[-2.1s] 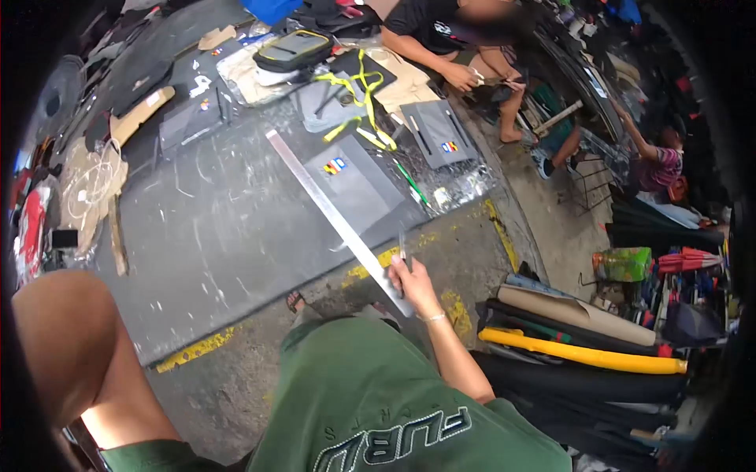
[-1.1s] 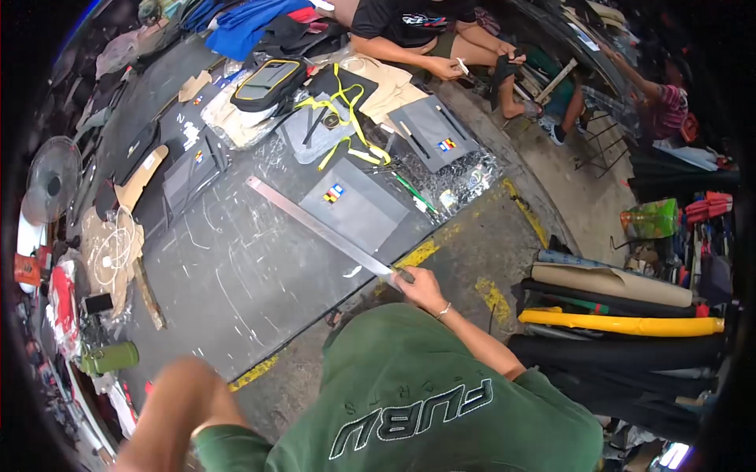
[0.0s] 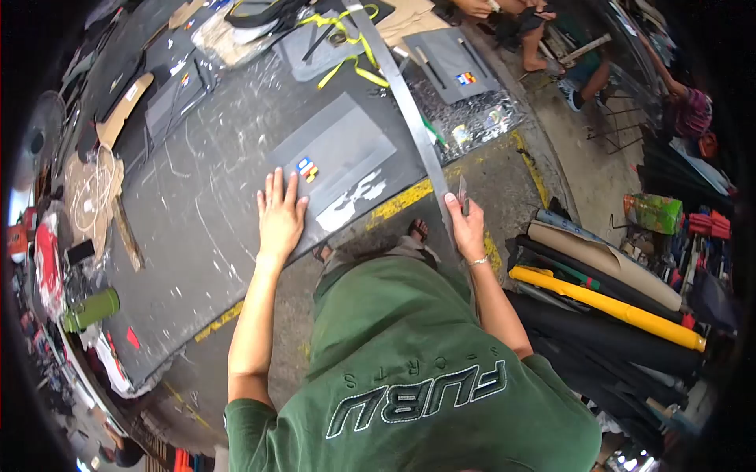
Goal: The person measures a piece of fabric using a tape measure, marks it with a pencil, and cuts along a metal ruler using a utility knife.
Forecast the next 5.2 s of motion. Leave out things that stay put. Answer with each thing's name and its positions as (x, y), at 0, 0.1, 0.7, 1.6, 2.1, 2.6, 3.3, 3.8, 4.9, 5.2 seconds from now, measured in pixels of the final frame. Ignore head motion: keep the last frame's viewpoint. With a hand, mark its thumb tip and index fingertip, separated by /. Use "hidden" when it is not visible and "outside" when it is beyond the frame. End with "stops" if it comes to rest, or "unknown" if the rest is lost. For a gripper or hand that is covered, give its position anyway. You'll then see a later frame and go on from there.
long metal ruler: (410, 113) (393, 113) (346, 131) (327, 161) stops
utility knife: (463, 197) (449, 199) (411, 200) (383, 213) (384, 210) (387, 213) (384, 204) stops
gray fabric panel with flag logo: (331, 155) (343, 147) (359, 137) stops
left hand: (303, 200)/(292, 175) (316, 192)/(305, 165) (335, 182)/(317, 155) (318, 165)/(306, 142) (321, 164)/(307, 140) (323, 164)/(305, 140) (329, 169)/(306, 141) (336, 174)/(307, 140) (337, 175)/(306, 140) unknown
right hand: (446, 197)/(446, 206) (429, 196)/(433, 207) (394, 202)/(398, 213) (373, 223)/(377, 215) (375, 216)/(381, 212) (376, 213)/(381, 212) (373, 210)/(373, 216) stops

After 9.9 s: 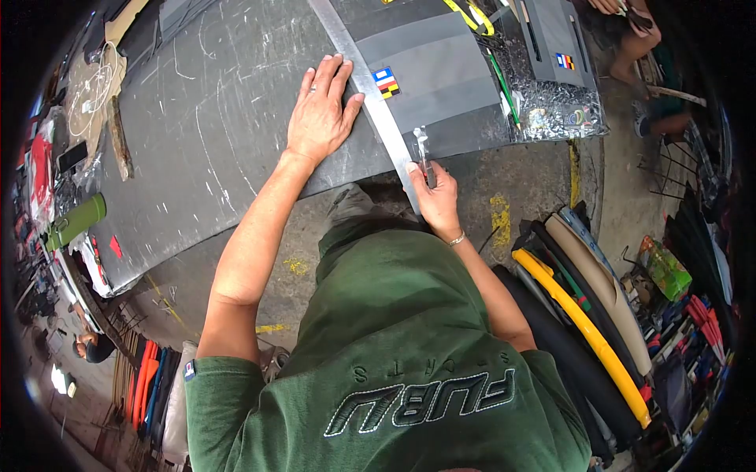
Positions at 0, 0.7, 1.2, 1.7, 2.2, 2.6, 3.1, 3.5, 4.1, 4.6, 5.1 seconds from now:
long metal ruler: (370, 94) (369, 94) (370, 93) (371, 96) (370, 94) (369, 91) (371, 94) (373, 98) (380, 101) (381, 106) (383, 110)
utility knife: (426, 166) (427, 167) (427, 166) (428, 167) (427, 165) (427, 164) (427, 164) (440, 159) (438, 149) (412, 152) (410, 149)
right hand: (410, 167)/(413, 173) (410, 167)/(414, 171) (410, 167)/(413, 170) (410, 166)/(414, 170) (411, 167)/(414, 171) (412, 166)/(417, 168) (410, 166)/(413, 167) (427, 172)/(443, 153) (436, 170)/(445, 135) (421, 174)/(417, 136) (420, 175)/(414, 135)

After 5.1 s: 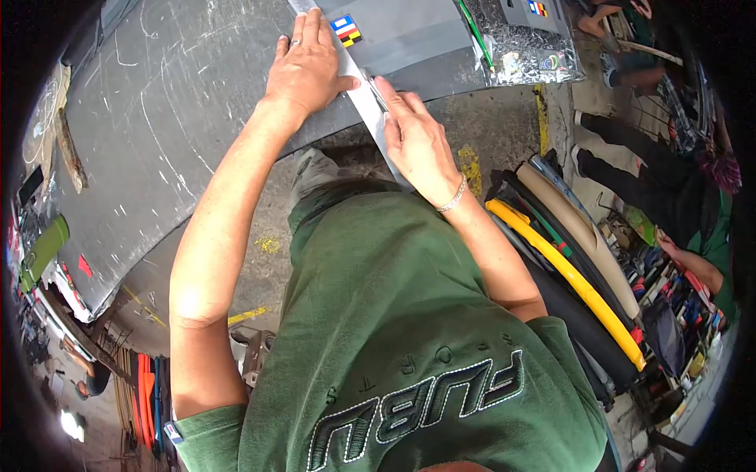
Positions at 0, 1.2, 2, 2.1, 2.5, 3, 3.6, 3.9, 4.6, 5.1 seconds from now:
utility knife: (379, 96) (378, 94) (393, 57) (375, 52) (357, 57) stops
right hand: (392, 123)/(382, 80) (396, 120)/(384, 76) outside outside outside/(320, 7) outside outside outside (323, 8)/outside outside

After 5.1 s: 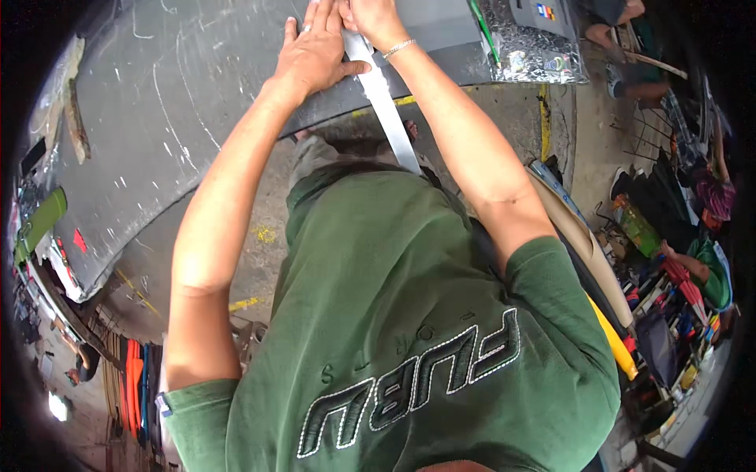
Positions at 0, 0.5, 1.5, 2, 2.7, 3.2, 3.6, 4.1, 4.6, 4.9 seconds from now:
long metal ruler: (357, 52) (351, 36) (362, 7) (521, 24) (338, 22) stops
utility knife: (367, 42) (511, 60) (411, 123) (536, 163) (414, 137) (389, 118) stops
gray fabric panel with flag logo: (431, 21) (431, 21) (501, 3) (378, 11) (395, 14) stops
left hand: (361, 66)/(334, 1) (367, 63)/(338, 1) outside (290, 6)/(266, 4) (316, 37)/(289, 6) (339, 25)/outside (338, 32)/outside (340, 34)/outside stops
right hand: outside (547, 71)/(541, 57) (400, 137)/(417, 114) (526, 150)/(533, 150) (403, 134)/(416, 135) (387, 135)/(398, 92) (383, 131)/(394, 89) (381, 130)/(393, 86) (384, 126)/(396, 85) (385, 125)/(395, 86)

